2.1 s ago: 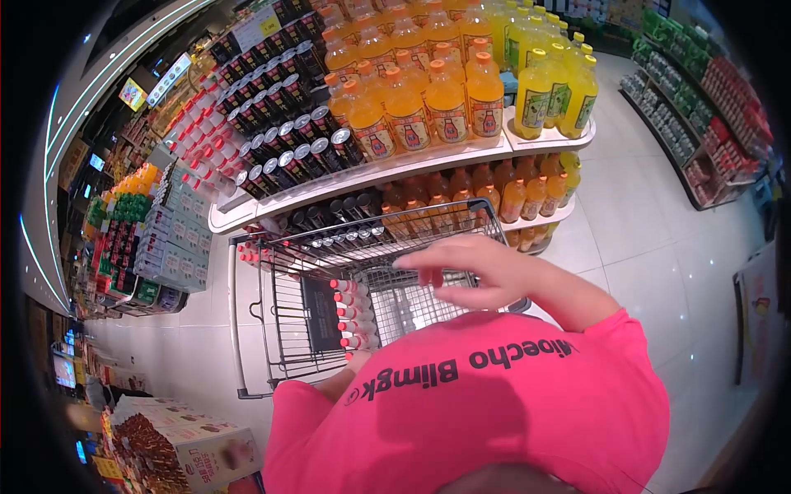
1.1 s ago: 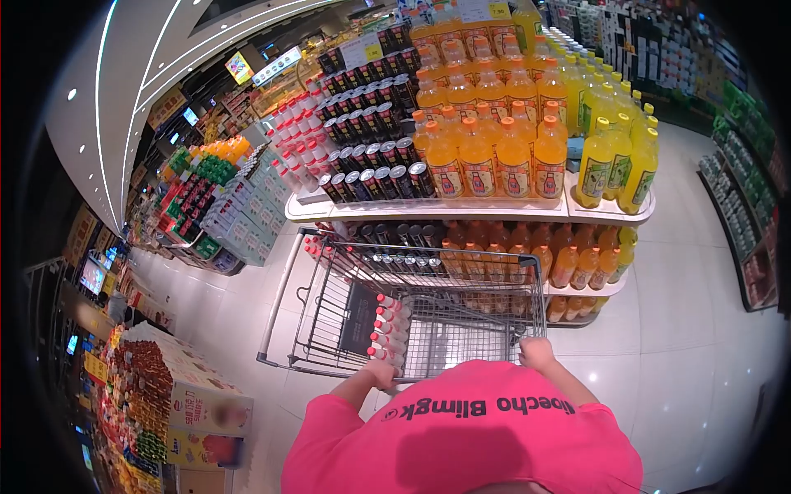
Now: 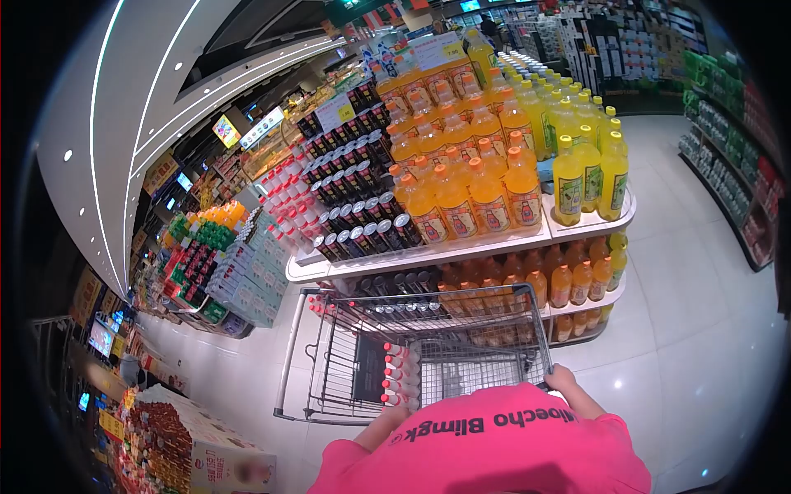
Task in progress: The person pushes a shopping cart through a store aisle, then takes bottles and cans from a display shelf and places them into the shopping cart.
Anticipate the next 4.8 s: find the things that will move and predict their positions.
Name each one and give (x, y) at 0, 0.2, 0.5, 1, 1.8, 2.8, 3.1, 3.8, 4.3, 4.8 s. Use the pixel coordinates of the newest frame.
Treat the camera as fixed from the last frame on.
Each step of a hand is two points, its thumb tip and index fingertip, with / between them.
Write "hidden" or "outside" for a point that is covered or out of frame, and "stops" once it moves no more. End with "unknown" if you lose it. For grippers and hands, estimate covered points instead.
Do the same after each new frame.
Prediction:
metal wire shopping cart: (420, 350) (419, 350) (418, 352) (417, 355) (414, 348) (412, 363) (412, 365) (415, 351) (421, 349) (436, 337)
left hand: (412, 425)/(409, 420) (413, 426)/(411, 421) (416, 427)/(417, 419) (419, 429)/(420, 419) (417, 428)/(419, 420) (415, 427)/(416, 421) (414, 426)/(416, 420) (419, 383)/(419, 379) (419, 208)/(397, 191) (422, 179)/(411, 182)
right hand: (544, 377)/(554, 372) (543, 376)/(553, 372) (547, 376)/(555, 373) (547, 374)/(554, 371) (546, 365)/(554, 351) (548, 375)/(556, 364) (549, 374)/(555, 360) (548, 367)/(553, 361) stops

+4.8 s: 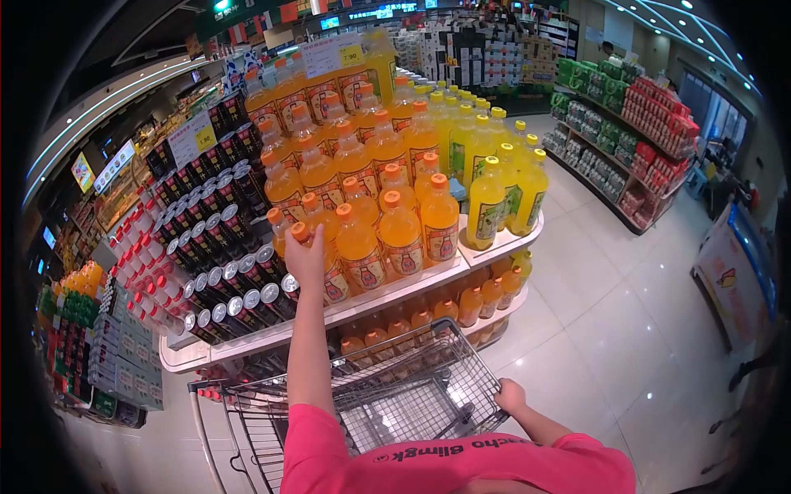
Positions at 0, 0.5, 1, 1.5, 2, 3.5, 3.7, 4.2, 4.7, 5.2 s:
metal wire shopping cart: (365, 401) (366, 403) (373, 415) (350, 443) (340, 441) (331, 438) (320, 440) (298, 440) (292, 436) (282, 438)
left hand: (319, 227)/(304, 231) (318, 230)/(303, 233) (327, 276)/(284, 266) (380, 481)/(371, 480) (381, 487)/(375, 491) (354, 480)/(352, 487) (343, 484)/(341, 490) (317, 486)/(317, 493) (310, 483)/(311, 489) (328, 473)/(326, 475)
right hand: (497, 393)/(500, 388) (497, 393)/(500, 389) (497, 392)/(498, 387) (496, 391)/(496, 384) (496, 391)/(498, 380) (456, 383)/(458, 352) (445, 389)/(446, 358) (418, 401)/(417, 371) (407, 405)/(401, 383) (401, 425)/(387, 407)

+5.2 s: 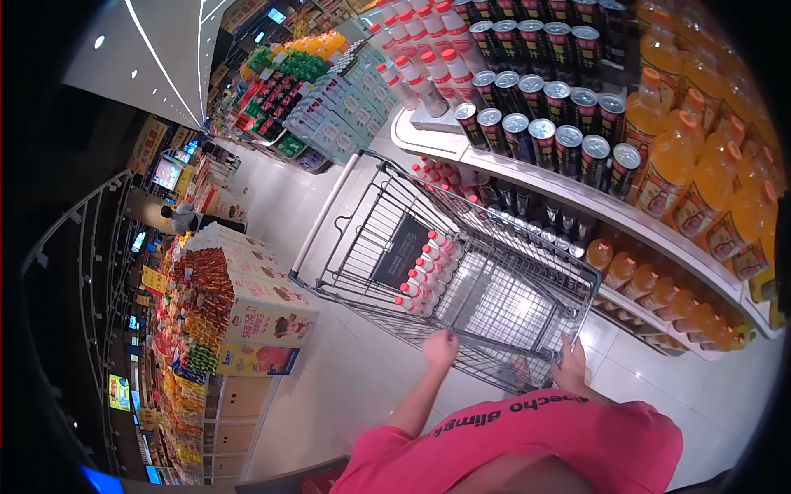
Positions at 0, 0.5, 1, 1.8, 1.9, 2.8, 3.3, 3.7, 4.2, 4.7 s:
metal wire shopping cart: (451, 274) (478, 288) (475, 282) (448, 270) (442, 266) (469, 286) (468, 282) (473, 283) (476, 291) (470, 282)
left hand: (455, 337)/(451, 337) (555, 391)/(533, 378) (548, 393)/(524, 393) (514, 375)/(494, 377) (513, 373)/(492, 375) (537, 379)/(522, 362) (543, 365)/(526, 348) (539, 364)/(520, 348) (506, 379)/(493, 367) (518, 362)/(508, 352)
right hand: (556, 364)/(565, 338) (584, 357)/(587, 333) (572, 355)/(569, 334) (552, 331)/(538, 316) (551, 330)/(535, 315) (612, 336)/(606, 322) (650, 339)/(648, 325) (665, 342)/(664, 331) (670, 369)/(670, 362) (665, 368)/(664, 362)

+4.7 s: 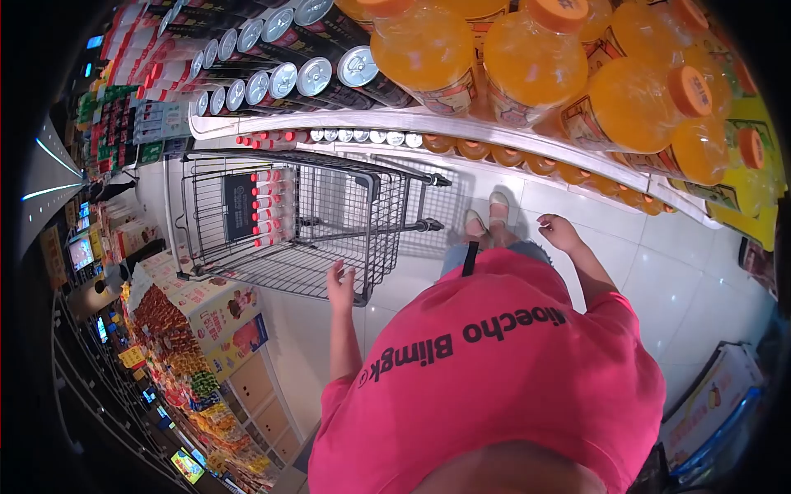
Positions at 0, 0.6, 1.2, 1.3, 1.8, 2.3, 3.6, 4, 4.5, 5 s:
black drink can with silver lid: (294, 37) (294, 37) (294, 37) (294, 37) (294, 37) (302, 29) (393, 194) (436, 190) (504, 168) (551, 179)
black drink can with silver lid: (331, 26) (331, 26) (331, 26) (331, 26) (331, 26) (331, 26) (331, 26) (331, 26) (331, 26) (344, 17)
left hand: (351, 268)/(341, 260) (354, 262)/(344, 254) (350, 232)/(340, 221) (343, 226)/(332, 216) (261, 137)/(233, 116) (295, 54)/(276, 4) (348, 314)/(316, 258) (383, 291)/(378, 188) (313, 63)/(271, 19) (345, 36)/outside
right hand: (541, 231)/(539, 222) (523, 225)/(520, 215) (498, 199)/(489, 184) (485, 194)/(473, 181) (461, 152)/(452, 142) (457, 162)/(451, 148) (389, 280)/(374, 169) (417, 254)/(411, 180) (472, 242)/(489, 158) (513, 238)/(549, 169)

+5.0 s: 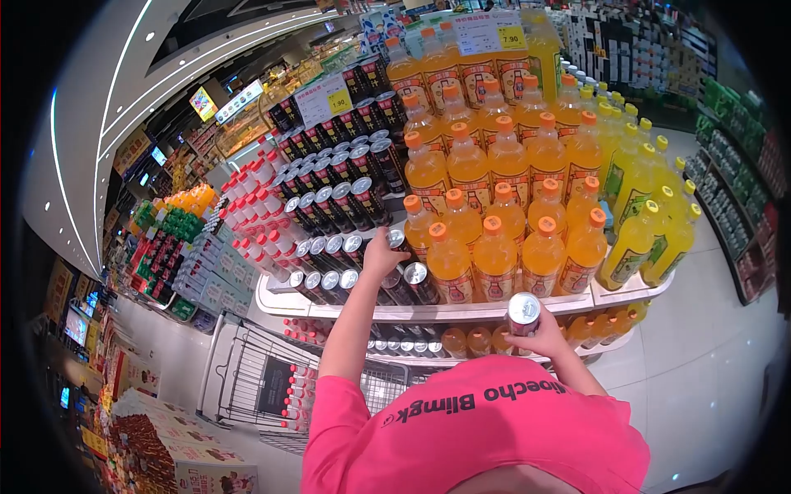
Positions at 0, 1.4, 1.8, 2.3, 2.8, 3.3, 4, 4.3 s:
black drink can with silver lid: (524, 316) (368, 388) (349, 396) (349, 397) (370, 400) (367, 401) (359, 401) (359, 401)
black drink can with silver lid: (400, 246) (331, 441) (340, 421) (341, 411) (359, 411) stops
left hand: (409, 255)/(387, 229) (340, 439)/(316, 433) (348, 419)/(329, 417) (349, 410)/(332, 409) (366, 414)/(351, 413) (366, 413)/(352, 413) (358, 415)/(351, 411) (359, 416)/(353, 412)
right hand: (508, 339)/(516, 301) (371, 404)/(358, 389) (350, 407)/(340, 391) (349, 407)/(343, 392) (372, 410)/(367, 400) (368, 412)/(362, 404) (360, 408)/(353, 404) (360, 409)/(354, 405)

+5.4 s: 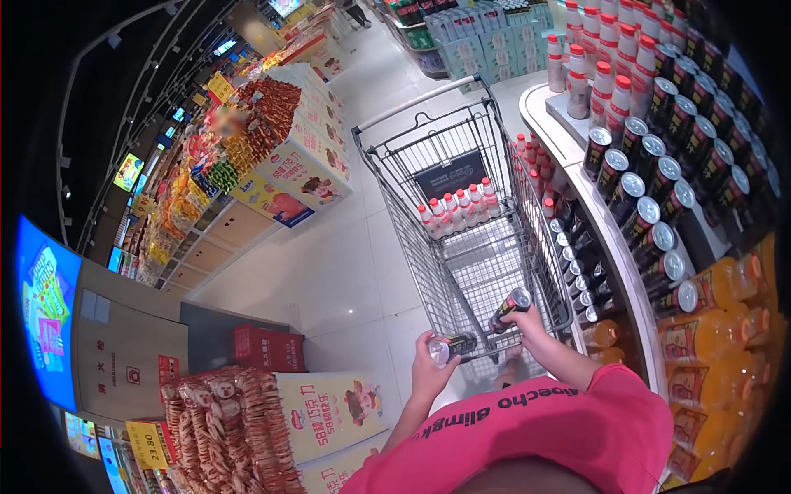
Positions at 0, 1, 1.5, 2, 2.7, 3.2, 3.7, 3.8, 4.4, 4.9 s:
black drink can with silver lid: (510, 310) (450, 310) (477, 334) (479, 272) (450, 221) (449, 222) stops
black drink can with silver lid: (452, 347) (342, 307) (398, 276) (432, 230) hidden hidden (439, 232) stops
left hand: (459, 357)/(432, 332) (343, 313)/(336, 289) (398, 281)/(395, 254) (432, 239)/(439, 218) (439, 227)/(439, 222) (438, 233)/(438, 227) (437, 232)/(438, 224) (438, 231)/(438, 224) (439, 296)/(443, 291) (443, 306)/(443, 296)
right hand: (504, 319)/(509, 304) (442, 315)/(461, 302) (464, 334)/(486, 326) (465, 277)/(484, 274) (448, 226)/(454, 222) (447, 231)/(456, 223) (446, 237)/(459, 229) (448, 239)/(458, 233) (472, 290)/(480, 286) (469, 345)/(476, 343)

